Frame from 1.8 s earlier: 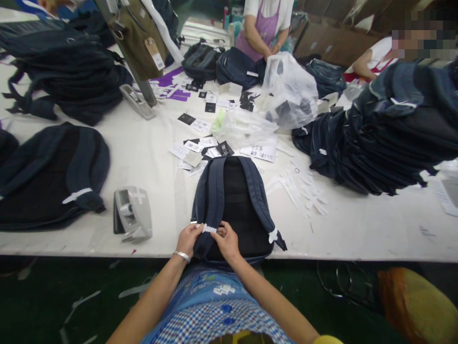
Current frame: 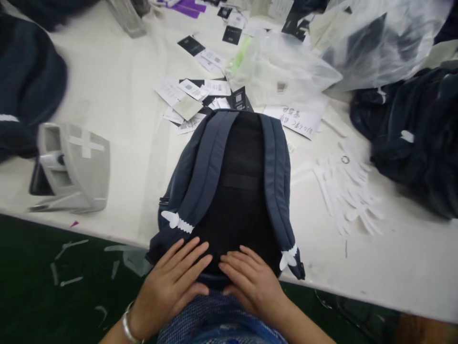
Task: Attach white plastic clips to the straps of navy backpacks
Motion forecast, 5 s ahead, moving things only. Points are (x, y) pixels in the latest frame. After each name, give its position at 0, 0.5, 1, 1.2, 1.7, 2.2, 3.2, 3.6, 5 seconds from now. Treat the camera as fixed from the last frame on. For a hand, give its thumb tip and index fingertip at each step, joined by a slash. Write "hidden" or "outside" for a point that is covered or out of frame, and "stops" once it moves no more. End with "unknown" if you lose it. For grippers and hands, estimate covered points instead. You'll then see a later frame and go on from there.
navy backpack: (228, 196) (226, 210) (248, 259) (251, 257) (264, 283) (262, 246) (273, 287) (263, 253) (256, 319)
left hand: (198, 281)/(206, 257) (200, 270)/(214, 255) (229, 267)/(237, 250) (234, 278)/(240, 249) (280, 296)/(264, 260) (276, 263)/(265, 250) (273, 275)/(263, 251) (260, 298)/(277, 294) unknown
right hand: (228, 287)/(220, 265) (248, 268)/(235, 250) (295, 308)/(293, 301) (296, 309)/(291, 270) (285, 326)/(285, 271) (279, 272)/(279, 241) (293, 322)/(325, 311) (271, 257)/(279, 240) outside/(277, 323)

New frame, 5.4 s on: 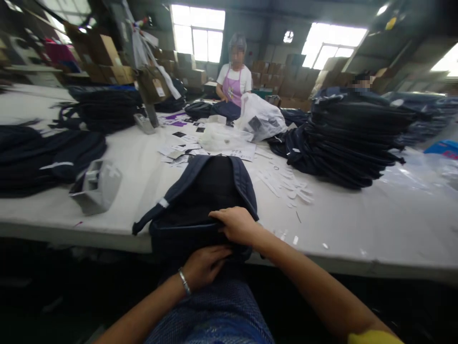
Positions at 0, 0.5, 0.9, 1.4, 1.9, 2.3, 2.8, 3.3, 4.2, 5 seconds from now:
navy backpack: (206, 208) (202, 218) (195, 201) (198, 194) (209, 190) (220, 194) (225, 199) (229, 201) (228, 200) (225, 199)
left hand: (223, 262)/(234, 253) (171, 268)/(175, 254) (195, 249)/(203, 233) (206, 223)/(216, 213) (216, 187)/(211, 191) (233, 194)/(230, 186) (251, 176)/(240, 177) (259, 180)/(248, 185) (229, 207)/(235, 199) (219, 213)/(225, 209)
right hand: (217, 232)/(211, 217) (202, 232)/(200, 222) (202, 216)/(203, 206) (228, 236)/(214, 232) (245, 221)/(253, 210) (250, 207)/(252, 194) (246, 213)/(244, 210) (243, 211)/(265, 195) (253, 217)/(268, 204) (237, 273)/(230, 256)

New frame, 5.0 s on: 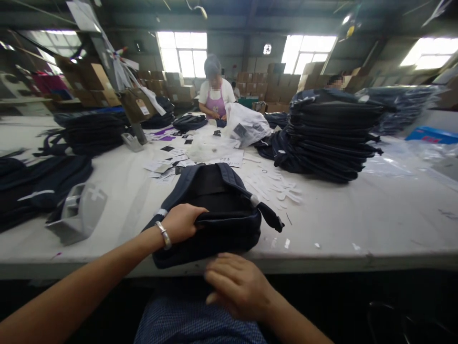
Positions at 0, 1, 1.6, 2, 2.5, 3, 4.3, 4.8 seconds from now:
navy backpack: (206, 210) (193, 217) (196, 216) (193, 220) (182, 223) (177, 226) (188, 231) (197, 220)
left hand: (200, 226)/(208, 221) (187, 234)/(194, 230) (185, 232)/(196, 222) (184, 262)/(190, 250) (174, 253)/(177, 251) (159, 243)/(148, 225) (141, 259)/(140, 249) (190, 247)/(198, 234)
right hand: (217, 291)/(209, 272) (195, 272)/(180, 261) (200, 253)/(189, 237) (185, 250)/(171, 240) (179, 235)/(177, 230) (181, 240)/(180, 233) (215, 254)/(190, 238) (203, 303)/(196, 280)

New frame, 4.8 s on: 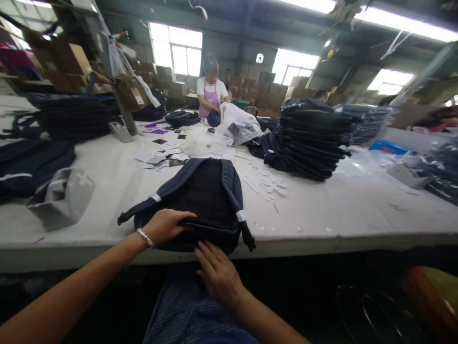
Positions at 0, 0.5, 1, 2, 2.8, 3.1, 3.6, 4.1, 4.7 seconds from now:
navy backpack: (197, 204) (199, 204) (198, 199) (200, 193) (202, 205) (207, 202) (210, 199) stops
left hand: (189, 227)/(196, 217) (192, 220)/(193, 216) (191, 219)/(195, 213) (181, 232)/(193, 227) (193, 243)/(200, 240) (212, 241)/(214, 228) (209, 237)/(210, 235) (187, 243)/(202, 237) (202, 225)/(217, 216)
right hand: (202, 275)/(196, 255) (203, 263)/(196, 246) (191, 266)/(195, 231) (209, 240)/(201, 224) (218, 245)/(213, 243) (217, 240)/(214, 234) (228, 249)/(226, 233) (234, 244)/(224, 238) (232, 243)/(222, 236)

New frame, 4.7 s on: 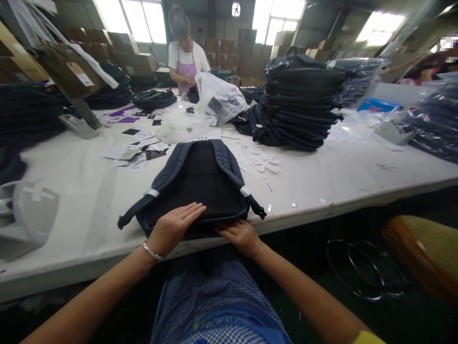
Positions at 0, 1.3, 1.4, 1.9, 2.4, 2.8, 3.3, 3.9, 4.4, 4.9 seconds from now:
navy backpack: (196, 189) (198, 189) (193, 190) (191, 199) (186, 199) (188, 197) (193, 200) (204, 200) stops
left hand: (189, 222)/(205, 210) (204, 222)/(221, 209) (208, 220)/(221, 208) (145, 220)/(146, 203) (123, 231)/(131, 223) (188, 233)/(189, 211) (198, 240)/(201, 220) (200, 207)/(194, 202) (236, 218)/(246, 200) (238, 210)/(242, 196)
right hand: (226, 234)/(214, 229) (249, 232)/(240, 223) (236, 228)/(223, 216) (231, 208)/(217, 200) (236, 221)/(212, 216) (233, 239)/(225, 220) (255, 224)/(252, 215) (243, 213)/(245, 204) (247, 209)/(245, 205) (239, 214)/(252, 199)

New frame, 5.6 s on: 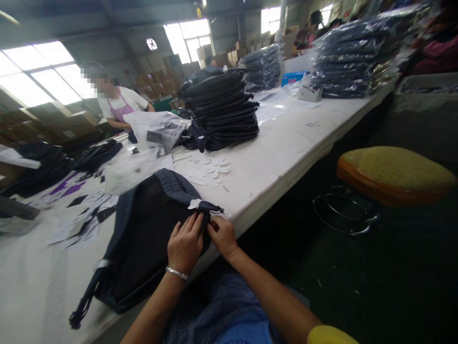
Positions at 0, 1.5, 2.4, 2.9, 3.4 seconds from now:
navy backpack: (150, 237) (141, 251) (141, 253) (139, 256) (137, 260)
left hand: (200, 230)/(203, 214) (123, 296)/(129, 277) (85, 288)/(99, 281) (119, 297)/(109, 292) (108, 298)/(93, 292)
right hand: (208, 224)/(208, 227) (170, 278)/(149, 266) (159, 274)/(139, 262) (156, 258)/(142, 253) (156, 263)/(132, 268)

